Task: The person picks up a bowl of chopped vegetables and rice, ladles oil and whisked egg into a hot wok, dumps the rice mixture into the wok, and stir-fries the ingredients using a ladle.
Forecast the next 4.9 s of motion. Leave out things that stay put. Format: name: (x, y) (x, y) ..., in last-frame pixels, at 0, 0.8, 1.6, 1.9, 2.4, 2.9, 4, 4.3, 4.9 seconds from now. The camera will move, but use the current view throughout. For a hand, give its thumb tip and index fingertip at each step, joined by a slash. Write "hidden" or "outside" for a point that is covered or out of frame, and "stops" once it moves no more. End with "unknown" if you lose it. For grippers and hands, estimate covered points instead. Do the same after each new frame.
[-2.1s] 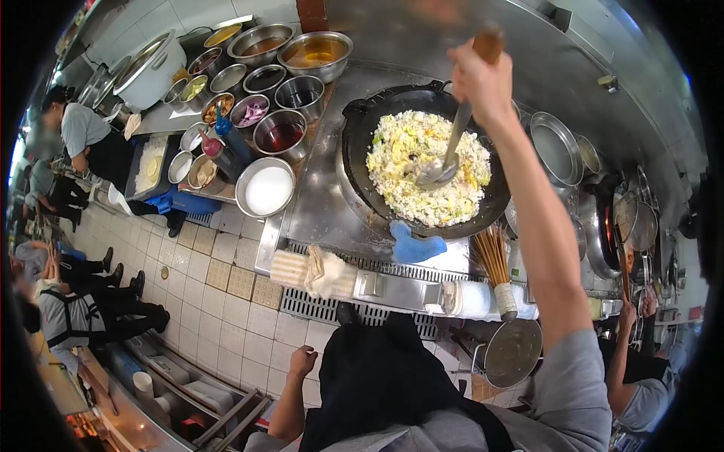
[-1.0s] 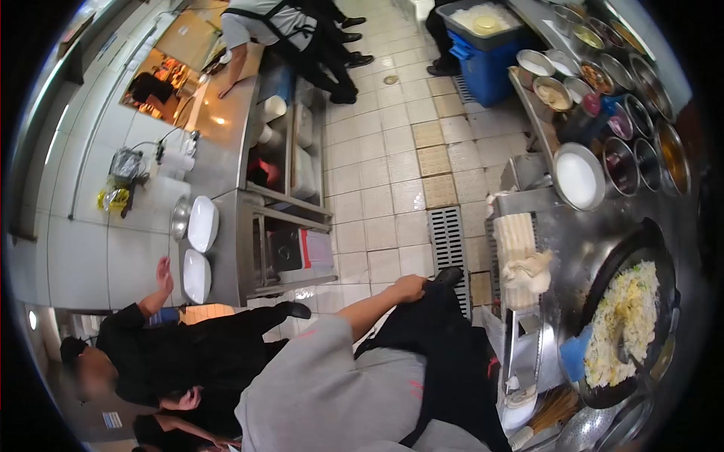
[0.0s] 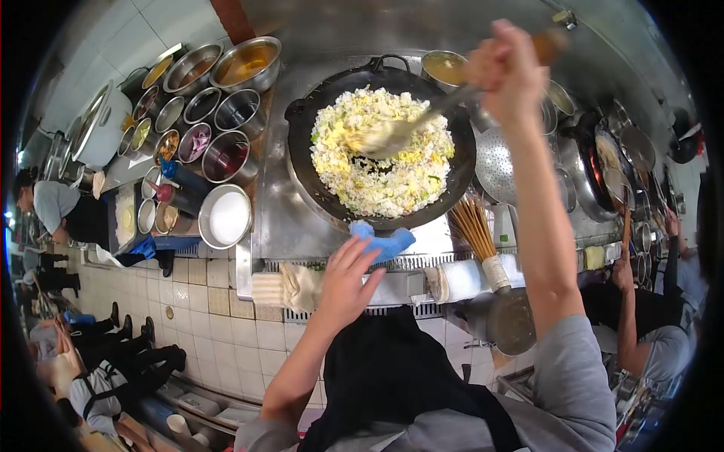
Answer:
black wok: (381, 147) (382, 188) (376, 197) (378, 191) (381, 142) stops
metal ladle with wooden handle: (439, 108) (477, 162) (458, 141) (464, 105) (439, 120) (443, 182) (425, 151) (402, 145) (449, 117)
blue cloth: (385, 243) (390, 283) (394, 294) (385, 309) (378, 234) stops
egg fried rice with vegetables: (381, 153) (384, 209) (370, 187) (365, 156) (370, 156) (374, 156) (368, 171) (369, 172) (361, 164)
left hand: (379, 273)/(376, 254) (405, 291)/(382, 298) (403, 308)/(381, 309) (393, 312)/(375, 314) (386, 241)/(369, 241) stops
right hand: (503, 35)/(514, 69) (553, 55)/(555, 76) (553, 14)/(552, 38) outside (493, 47)/(504, 78) (512, 104)/(517, 144) (441, 67)/(459, 97) (414, 68)/(429, 90) (516, 45)/(518, 67)

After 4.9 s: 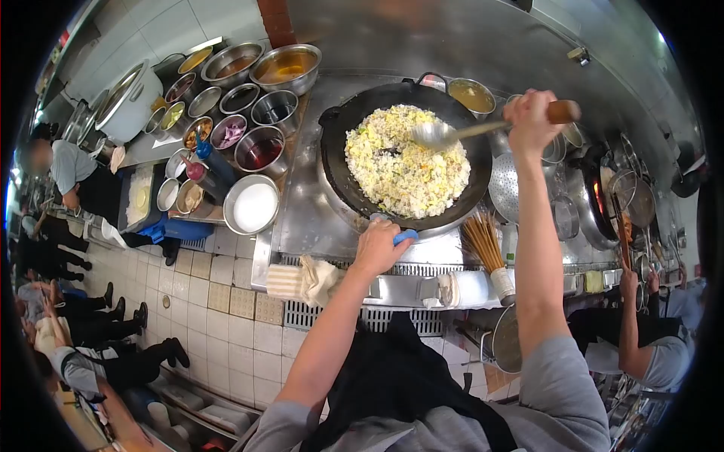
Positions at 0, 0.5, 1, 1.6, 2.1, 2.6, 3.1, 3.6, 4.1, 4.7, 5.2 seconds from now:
black wok: (405, 155) (407, 155) (412, 153) (412, 153) (410, 156) (405, 154) (410, 155) (415, 181) (412, 223) (420, 193) (408, 157)
metal ladle with wooden handle: (481, 129) (462, 128) (499, 149) (456, 121) (459, 122) (469, 150) (457, 135) (488, 172) (509, 145) (491, 159) (538, 151)
blue cloth: (403, 236) (404, 235) (405, 235) (406, 236) (406, 236) (405, 235) (408, 235) (417, 261) (410, 329) (427, 271) (405, 238)
egg fried rice with vegetables: (406, 160) (414, 160) (422, 155) (430, 158) (419, 157) (405, 157) (420, 158) (415, 179) (433, 188) (430, 184) (428, 171)
left hand: (411, 240)/(395, 239) (412, 242)/(396, 239) (411, 242)/(398, 238) (413, 240)/(398, 238) (412, 243)/(397, 240) (412, 241)/(398, 238) (414, 242)/(400, 238) (426, 267)/(405, 269) (424, 322)/(401, 326) (435, 282)/(412, 284) (412, 243)/(396, 243)
right hand: (536, 77)/(536, 94) (509, 79)/(516, 101) (526, 83)/(536, 111) (479, 62)/(486, 84) (461, 47)/(477, 67) (503, 91)/(517, 116) (497, 95)/(507, 118) (561, 123)/(561, 140) (596, 79)/(590, 96) (555, 63)/(552, 85) (658, 108)/(633, 123)

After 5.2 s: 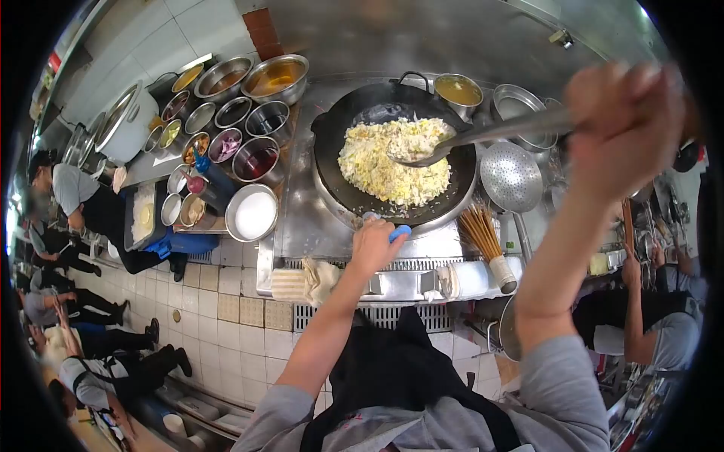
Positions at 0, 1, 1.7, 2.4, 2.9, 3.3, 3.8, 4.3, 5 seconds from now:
black wok: (395, 155) (395, 150) (396, 151) (393, 152) (391, 151) (394, 150) (396, 152) (396, 205) (396, 196)
metal ladle with wooden handle: (498, 131) (414, 138) (439, 115) (440, 110) (440, 157) (455, 155) (437, 127) (487, 173) (463, 150)
blue cloth: (398, 233) (402, 230) (403, 229) (401, 230) (402, 230) (405, 229) (406, 230) (419, 288) (410, 300)
egg fried rice with vegetables: (395, 162) (397, 156) (404, 154) (399, 156) (391, 149) (398, 148) (407, 154) (400, 190) (394, 179)
left hand: (405, 237)/(390, 238) (408, 237)/(392, 236) (407, 234)/(394, 233) (407, 236)/(394, 234) (406, 235)/(394, 233) (407, 236)/(396, 232) (409, 236)/(398, 233) (430, 284)/(408, 289) (424, 303)/(402, 308)
right hand: (617, 68)/(593, 88) (426, 84)/(438, 104) (452, 61)/(463, 77) (482, 59)/(482, 67) (488, 88)/(500, 115) (498, 92)/(510, 117) (483, 89)/(488, 110) (554, 94)/(556, 117) (531, 50)/(530, 73)

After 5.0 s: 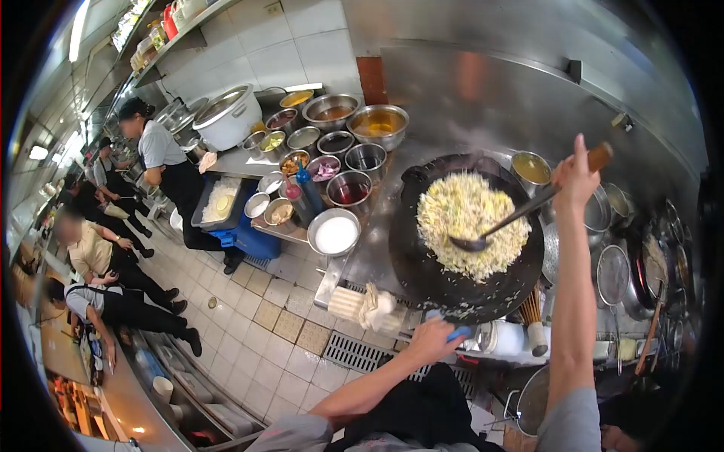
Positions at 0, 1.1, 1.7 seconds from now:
black wok: (466, 243) (475, 214) (472, 211)
metal ladle with wooden handle: (524, 210) (529, 193) (504, 198)
blue cloth: (456, 333) (463, 279) (464, 279)
egg fried rice with vegetables: (471, 224) (484, 212) (482, 206)
left hand: (466, 339)/(447, 339) (468, 285)/(454, 284) (468, 285)/(457, 282)
right hand: (580, 136)/(578, 155) (552, 162)/(557, 179) (538, 178)/(540, 194)

